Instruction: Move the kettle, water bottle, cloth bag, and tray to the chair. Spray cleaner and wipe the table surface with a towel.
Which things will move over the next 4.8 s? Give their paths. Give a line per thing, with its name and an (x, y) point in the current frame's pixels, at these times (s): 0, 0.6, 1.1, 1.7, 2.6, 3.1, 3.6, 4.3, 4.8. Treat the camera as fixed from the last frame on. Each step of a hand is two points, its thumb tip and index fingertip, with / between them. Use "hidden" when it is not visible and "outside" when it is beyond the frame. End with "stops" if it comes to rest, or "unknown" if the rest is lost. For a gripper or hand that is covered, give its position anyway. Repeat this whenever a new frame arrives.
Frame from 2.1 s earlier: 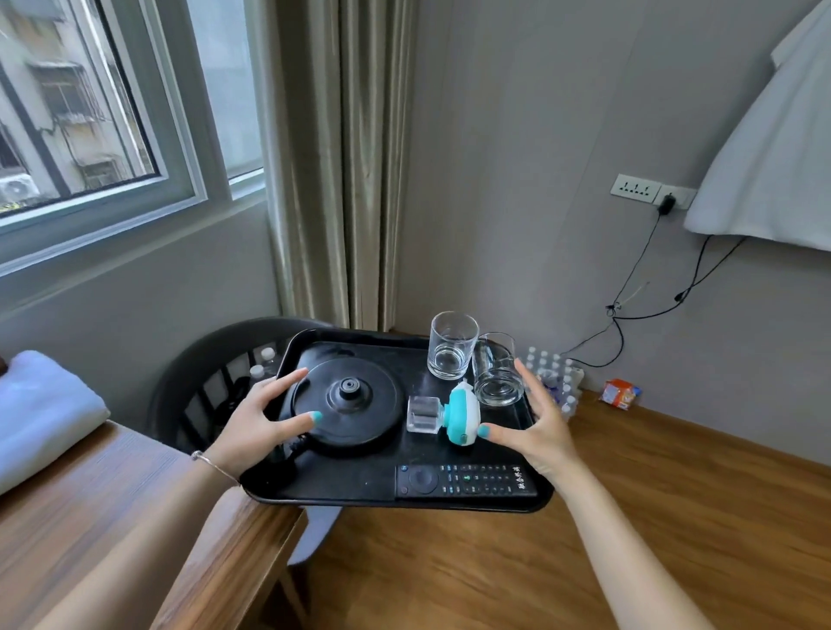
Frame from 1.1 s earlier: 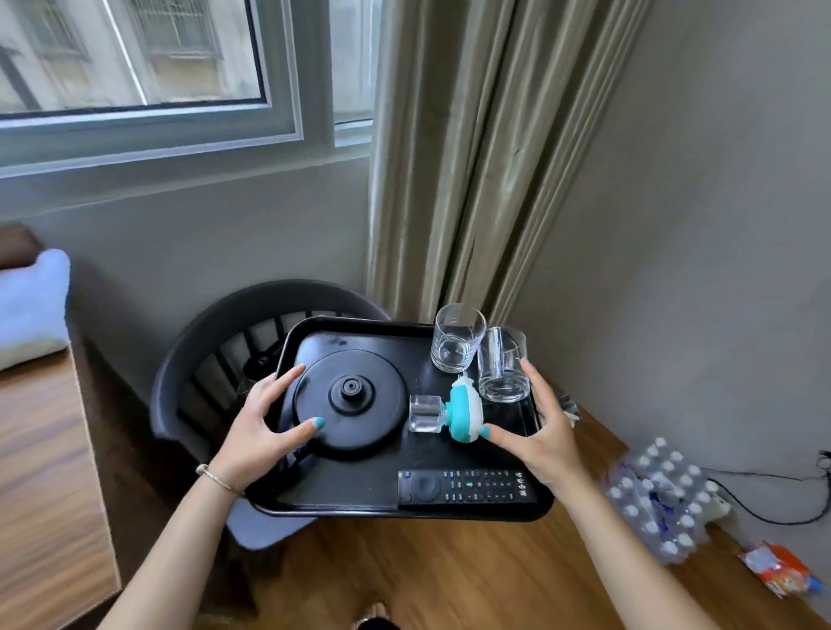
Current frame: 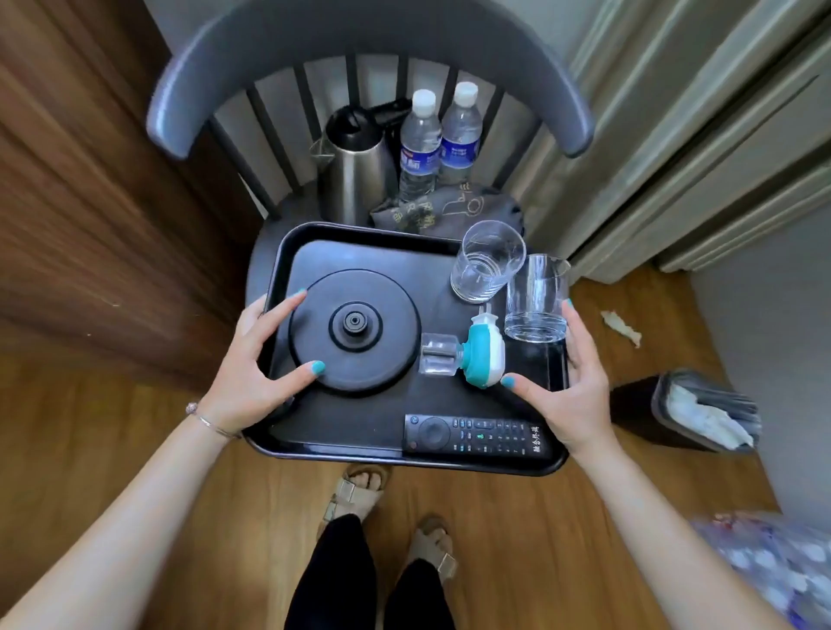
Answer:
black tray with glasses, kettle base and remote: (410, 353) (383, 364) (376, 329) (371, 315) (368, 311) (368, 311) (368, 311) (368, 311) hidden
left hand: (322, 365)/(308, 290) (312, 372)/(302, 318) (308, 334)/(293, 283) (305, 309)/(281, 257) (356, 309)/(343, 250) (253, 374)/(227, 277) unknown
right hand: (506, 377)/(559, 302) (448, 372)/(487, 320) (430, 339)/(470, 290) (421, 329)/(463, 274) (460, 336)/(473, 282) (338, 312)/(341, 252) unknown

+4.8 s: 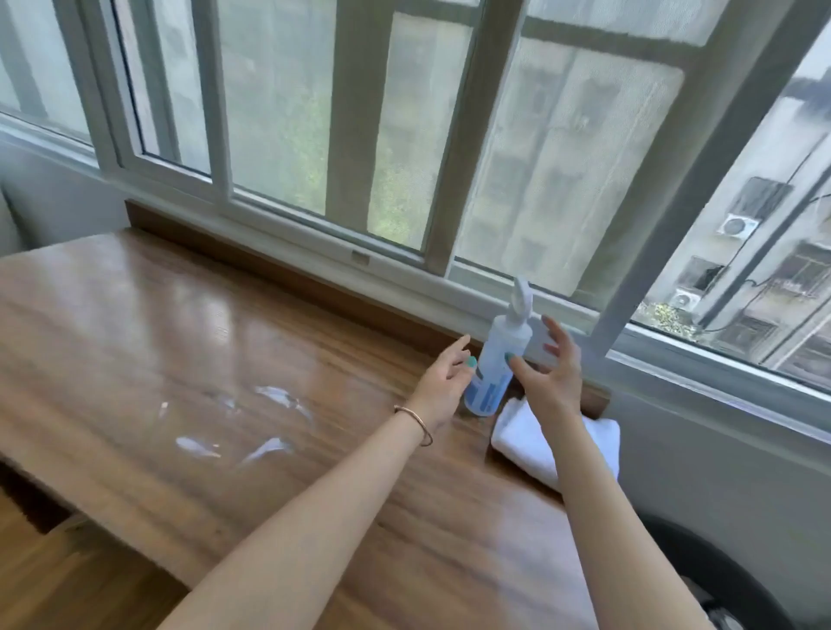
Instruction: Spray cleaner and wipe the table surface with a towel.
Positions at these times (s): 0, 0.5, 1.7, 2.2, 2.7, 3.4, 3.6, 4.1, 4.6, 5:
white spray bottle with blue label: (500, 356) (500, 356) (139, 262) (47, 256) (77, 243) outside outside outside outside outside
left hand: (471, 371)/(467, 344) (472, 314)/(499, 317) (73, 269)/(60, 208) outside (19, 245)/(13, 193) outside outside outside outside outside
right hand: (508, 358)/(539, 322) (482, 340)/(530, 285) (47, 239)/(63, 154) outside outside/(21, 141) outside outside outside outside outside

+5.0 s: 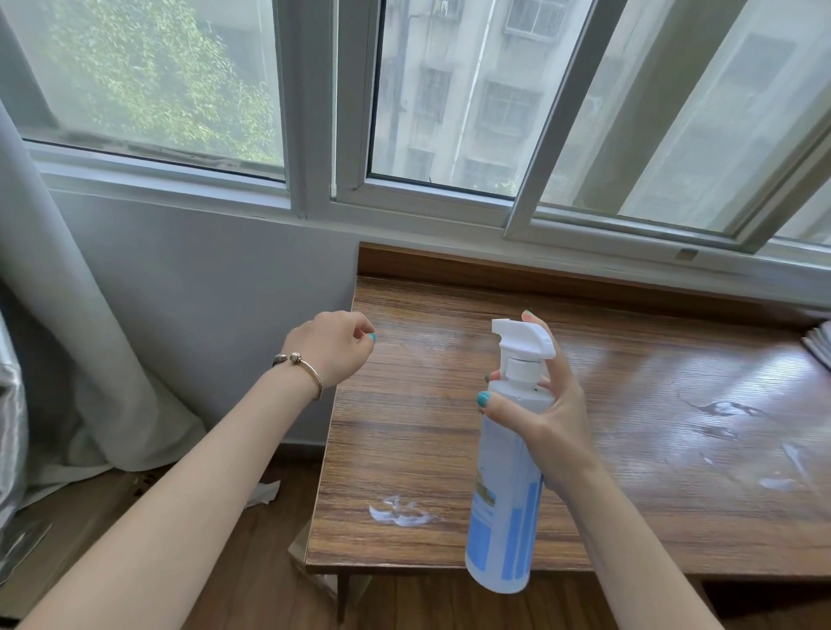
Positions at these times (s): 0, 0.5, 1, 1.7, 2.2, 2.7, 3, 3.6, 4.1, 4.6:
white spray bottle with blue label: (512, 461) (539, 585) outside outside outside outside outside outside outside outside
left hand: (369, 329)/(373, 325) (399, 388)/(404, 364) (359, 474)/(360, 435) (401, 431)/(409, 396) (505, 407)/(501, 375) (573, 420)/(562, 385) (618, 441)/(606, 394) (632, 459)/(632, 406) (664, 495)/(657, 440) (755, 554)/(737, 511)
right hand: (481, 404)/(518, 315) (497, 526)/(533, 425) outside/(516, 548) outside/(584, 557) (676, 583)/(707, 482) (779, 525)/(808, 423) (776, 504)/(817, 411) (774, 559)/(807, 471) outside/(826, 539) outside

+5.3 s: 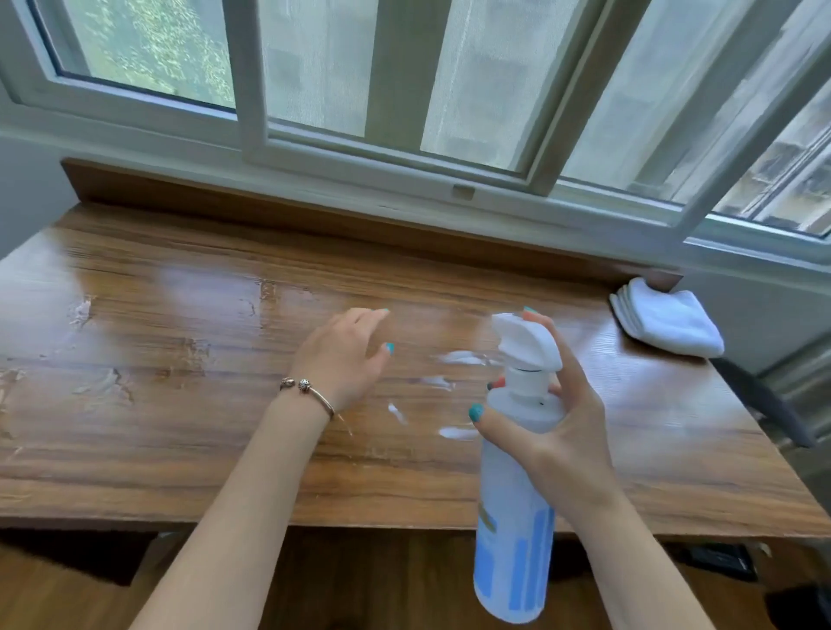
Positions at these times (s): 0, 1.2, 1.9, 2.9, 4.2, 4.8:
white spray bottle with blue label: (518, 474) (603, 616) (752, 559) (779, 452) outside (813, 343)
left hand: (385, 340)/(385, 304) (432, 388)/(421, 356) (514, 386)/(503, 353) (583, 332)/(573, 308) (816, 514)/(815, 427) (775, 367)/(764, 298)
right hand: (471, 419)/(519, 319) (534, 612)/(547, 501) (660, 505)/(703, 421) (728, 428)/(758, 364) outside (766, 324)/(827, 260)

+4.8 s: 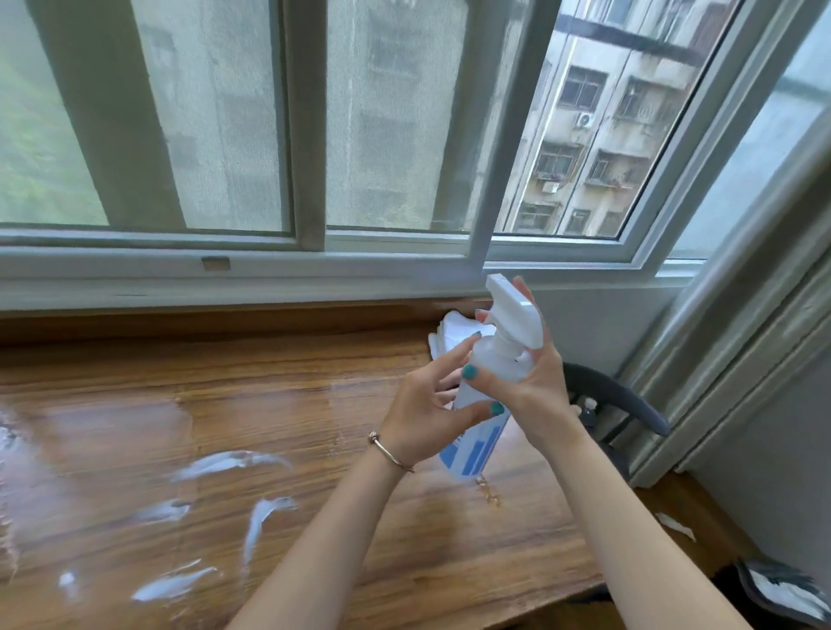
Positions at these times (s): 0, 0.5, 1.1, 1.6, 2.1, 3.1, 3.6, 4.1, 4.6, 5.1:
white spray bottle with blue label: (490, 383) (473, 348) (487, 307) (426, 277) (417, 294) stops
folded white towel: (452, 338) (452, 338) (452, 338) (452, 338) (452, 338) (452, 338) (452, 338) (474, 345) (432, 382) (305, 450)
left hand: (497, 407)/(476, 331) (481, 363)/(457, 302) (517, 314)/(493, 265) (446, 280)/(428, 245) (429, 291)/(413, 261) (426, 294)/(407, 257) (412, 324)/(406, 275) (391, 364)/(400, 323) (428, 363)/(412, 306) (281, 408)/(259, 366)
right hand: (459, 367)/(508, 283) (458, 353)/(496, 265) (504, 307)/(514, 248) (441, 272)/(449, 220) (426, 286)/(431, 243) (429, 294)/(430, 258) (454, 385)/(451, 344) (462, 356)/(465, 351) (422, 346)/(409, 329) (276, 426)/(261, 374)

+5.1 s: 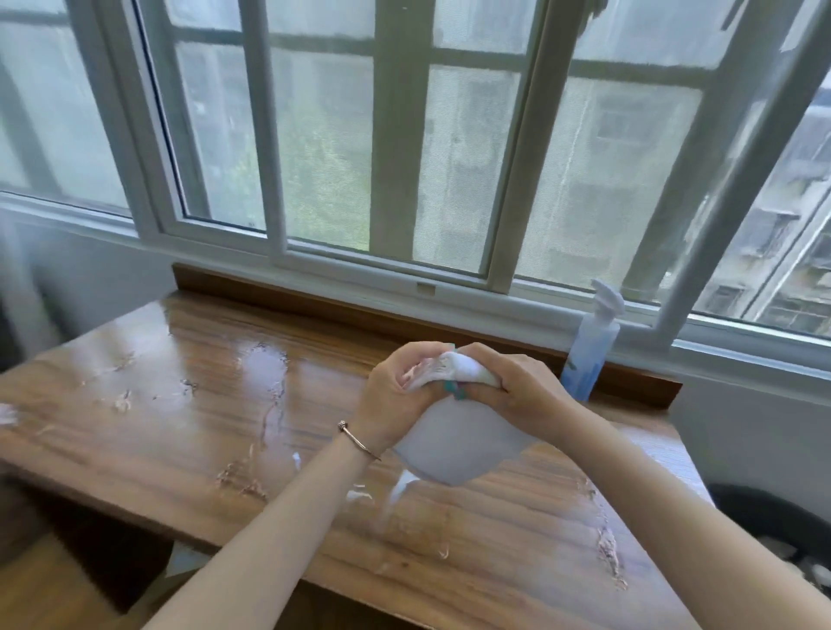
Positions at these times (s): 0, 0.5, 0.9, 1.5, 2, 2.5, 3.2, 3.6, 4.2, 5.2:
folded white towel: (461, 422) (224, 395) (199, 337) (184, 327) (197, 330) (202, 309) (170, 328) (187, 303) (163, 321) (182, 317)
left hand: (455, 383)/(448, 353) (208, 334)/(208, 320) (122, 330)/(124, 288) (103, 333)/(118, 307) (134, 322)/(145, 304) (133, 322)/(141, 304) (111, 313)/(132, 308) (120, 333)/(132, 309) (87, 340)/(113, 303) (85, 302)/(104, 277)
right hand: (450, 391)/(448, 358) (216, 358)/(238, 361) (192, 298)/(201, 308) (149, 328)/(178, 308) (162, 344)/(173, 328) (174, 309)/(184, 298) (136, 333)/(154, 326) (156, 302)/(175, 303) (126, 326)/(147, 312) (158, 321)/(165, 304)

